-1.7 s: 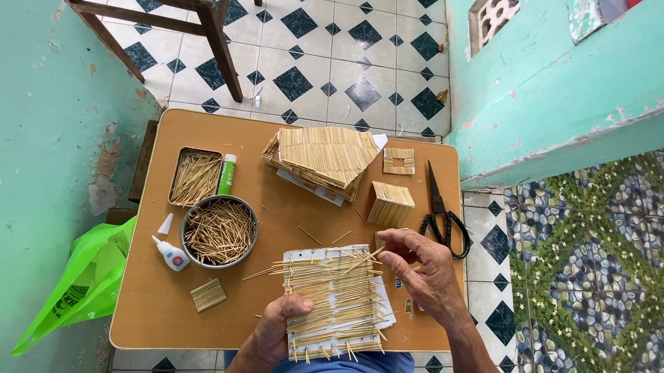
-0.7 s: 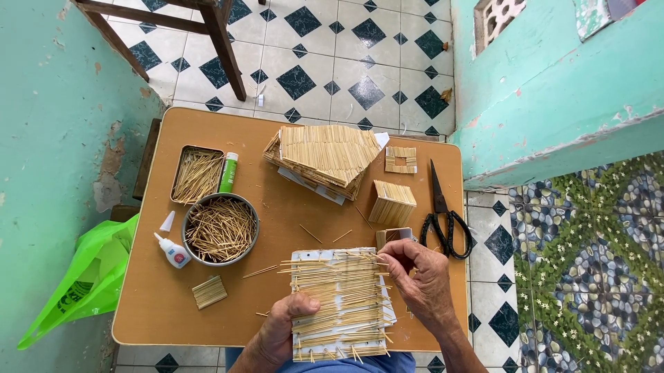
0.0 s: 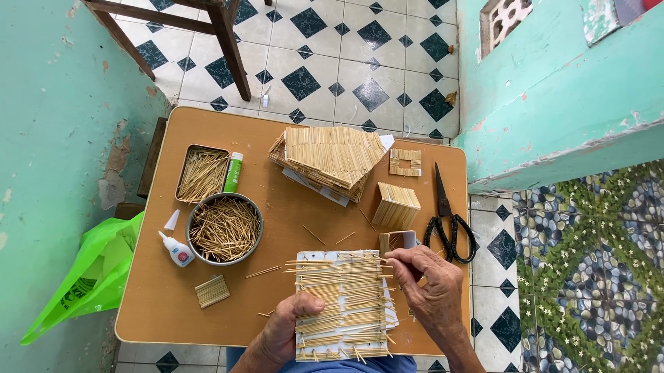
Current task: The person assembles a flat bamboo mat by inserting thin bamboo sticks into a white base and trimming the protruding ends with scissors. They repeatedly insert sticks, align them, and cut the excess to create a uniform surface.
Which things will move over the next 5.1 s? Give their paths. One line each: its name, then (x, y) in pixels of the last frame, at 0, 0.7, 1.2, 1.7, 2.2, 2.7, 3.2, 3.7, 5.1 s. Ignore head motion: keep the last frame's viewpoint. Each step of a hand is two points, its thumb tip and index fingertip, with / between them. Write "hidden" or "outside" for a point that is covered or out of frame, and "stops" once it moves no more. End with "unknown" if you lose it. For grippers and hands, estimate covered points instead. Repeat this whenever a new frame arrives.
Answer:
white panel covered with bamboo sticks: (340, 305) (313, 272) (302, 263) (303, 258) (310, 258) (315, 261) (310, 260) (297, 258) (308, 262)
single thin bamboo stick: (367, 258) (391, 240) (372, 237) (367, 244) (362, 252) (357, 254) (364, 252) (361, 249) hidden
left hand: (322, 305)/(350, 298) (299, 281)/(309, 260) (285, 271)/(288, 267) (286, 267)/(286, 266) (295, 264)/(294, 262) (303, 268)/(304, 260) (298, 265)/(301, 254) (284, 266)/(282, 260) (298, 268)/(296, 258)
right hand: (392, 262)/(389, 254) (416, 254)/(414, 253) (391, 248)/(393, 244) (332, 250)/(343, 248) (378, 237)/(364, 231) (373, 238)/(364, 241) (383, 237)/(380, 235) (381, 240)/(380, 237) (355, 255)/(349, 251)

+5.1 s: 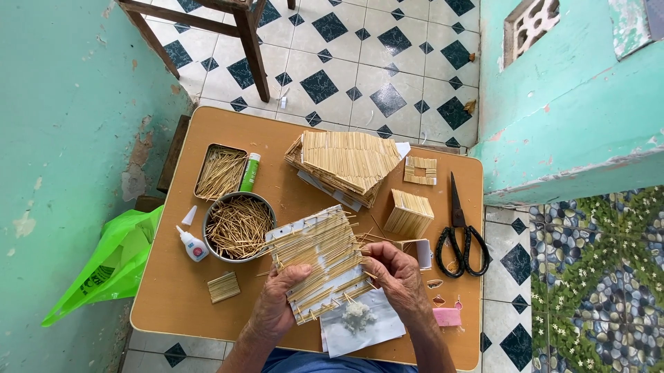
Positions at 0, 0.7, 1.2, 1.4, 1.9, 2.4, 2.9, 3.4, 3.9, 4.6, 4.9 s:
white panel covered with bamboo sticks: (319, 264) (324, 256) (330, 252) (331, 250) (330, 249) (327, 252) (325, 252) (330, 252) (329, 254) (329, 254) (322, 253)
left hand: (308, 269)/(306, 259) (313, 267)/(316, 265) (293, 269)/(300, 267) (303, 260)/(290, 272) (315, 265)/(302, 253) (325, 264)/(322, 241) (328, 268)/(323, 245) (328, 269)/(303, 254) (328, 272)/(308, 252) (326, 271)/(304, 254) (320, 269)/(307, 251)
right hand: (366, 261)/(360, 255) (386, 282)/(366, 245) (367, 275)/(368, 241) (368, 273)/(369, 240) (365, 277)/(368, 244) (383, 285)/(375, 245) (379, 243)/(374, 238) (391, 242)/(385, 238) (378, 242)/(376, 249) (380, 244)/(373, 244) (391, 239)/(385, 241)

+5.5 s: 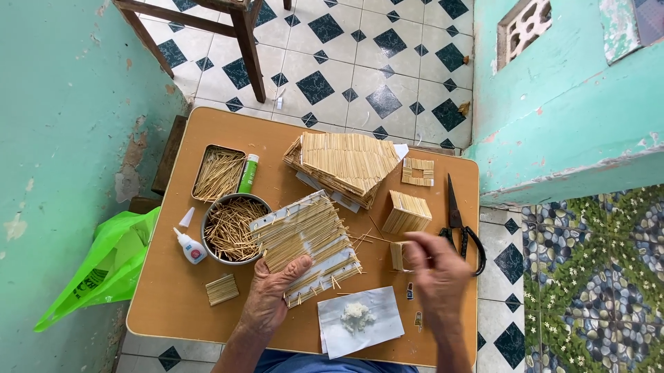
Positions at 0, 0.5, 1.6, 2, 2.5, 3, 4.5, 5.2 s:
white panel covered with bamboo sticks: (305, 249) (313, 250) (307, 251) (317, 258) (319, 262) (320, 265) (331, 266) (357, 262)
black scissors: (456, 226) (455, 226) (399, 290) (385, 293) (381, 295) (381, 301) (394, 307) (414, 312)
left hand: (305, 263)/(281, 249) (315, 262)/(288, 251) (304, 258)/(283, 251) (312, 265)/(295, 246) (314, 268)/(293, 256) (317, 269)/(311, 250) (330, 270)/(325, 254) (357, 266)/(358, 254)
right hand: (409, 244)/(408, 234) (453, 258)/(470, 237) (392, 339)/(399, 272) (383, 329)/(382, 278) (377, 321)/(377, 280) (372, 320)/(375, 284) (377, 320)/(383, 289) (395, 320)/(402, 289)

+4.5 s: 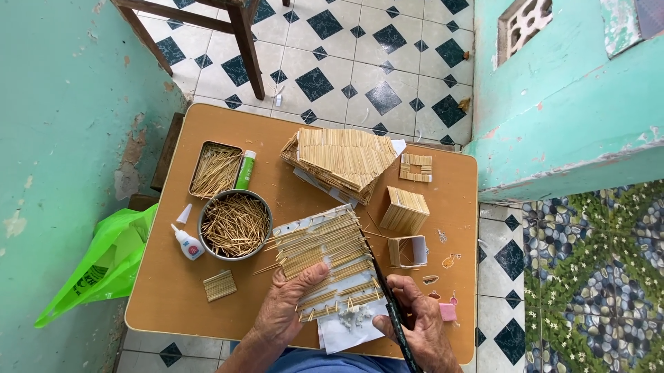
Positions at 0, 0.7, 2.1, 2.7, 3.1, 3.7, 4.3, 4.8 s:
white panel covered with bamboo sticks: (327, 262) (352, 257) (340, 262) (337, 266) (336, 268) (331, 265) (329, 263) (335, 268)
black scissors: (390, 303) (409, 307) (398, 306) (390, 304) (393, 305) (431, 306) (456, 242) (456, 242)
left hand: (325, 266)/(321, 250) (352, 261)/(354, 249) (344, 268)/(340, 250) (341, 271)/(337, 253) (339, 276)/(335, 255) (331, 270)/(312, 256) (331, 269)/(328, 254) (335, 273)/(329, 250)
right hand: (373, 316)/(380, 284) (391, 316)/(398, 284) (378, 319)/(397, 291) (380, 320)/(386, 295) (380, 320)/(385, 301) (418, 321)/(432, 290) (447, 258)/(472, 245) (396, 281)/(405, 275)

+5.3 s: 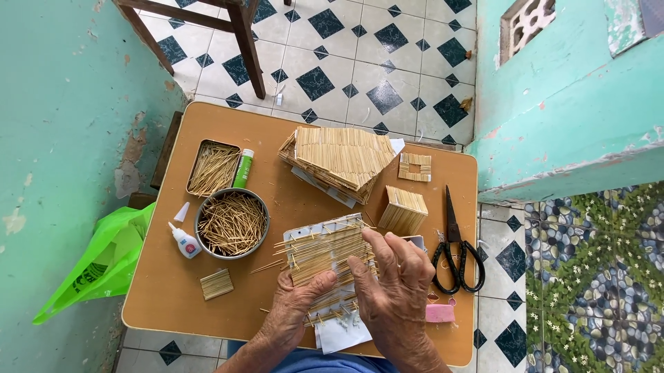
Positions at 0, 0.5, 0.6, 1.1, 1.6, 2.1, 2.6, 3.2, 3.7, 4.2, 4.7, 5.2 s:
white panel covered with bamboo sticks: (330, 268) (331, 268) (331, 269) (331, 269) (330, 269) (328, 267) (319, 259) (323, 261) (327, 261) stops
left hand: (333, 275)/(328, 254) (333, 274)/(328, 253) (333, 275)/(326, 254) (332, 275)/(320, 255) (332, 276)/(323, 254) (331, 270)/(324, 250) (318, 265)/(306, 258) (322, 269)/(302, 254) (327, 269)/(319, 249) (329, 272)/(323, 253) (327, 276)/(310, 254) (329, 275)/(318, 253)
right hand: (363, 267)/(353, 262) (367, 270)/(354, 266) (363, 272)/(353, 267) (371, 271)/(357, 266) (373, 282)/(355, 269) (371, 280)/(351, 265) (395, 286)/(396, 275) (367, 282)/(366, 274) (371, 272)/(371, 273) (360, 272)/(355, 250) (360, 275)/(356, 254) (365, 277)/(366, 272)

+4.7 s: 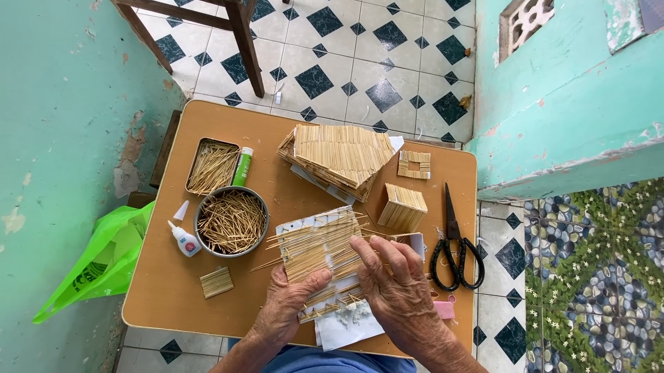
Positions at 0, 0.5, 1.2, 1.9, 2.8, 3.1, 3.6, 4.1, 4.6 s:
white panel covered with bamboo sticks: (325, 263) (326, 263) (332, 255) (331, 254) (331, 256) (331, 256) (325, 247) (309, 233) (302, 228)
left hand: (327, 275)/(310, 253) (329, 273)/(318, 252) (335, 266)/(320, 241) (334, 265)/(321, 242) (336, 269)/(325, 245) (336, 268)/(325, 243) (329, 264)/(322, 241) (312, 248)/(302, 227) (300, 245)/(297, 223)
right hand: (360, 273)/(356, 252) (365, 275)/(366, 270) (368, 286)/(370, 264) (391, 291)/(385, 261) (361, 314)/(365, 268) (363, 316)/(367, 267) (401, 295)/(405, 268) (372, 296)/(373, 286) (368, 254)/(363, 243)

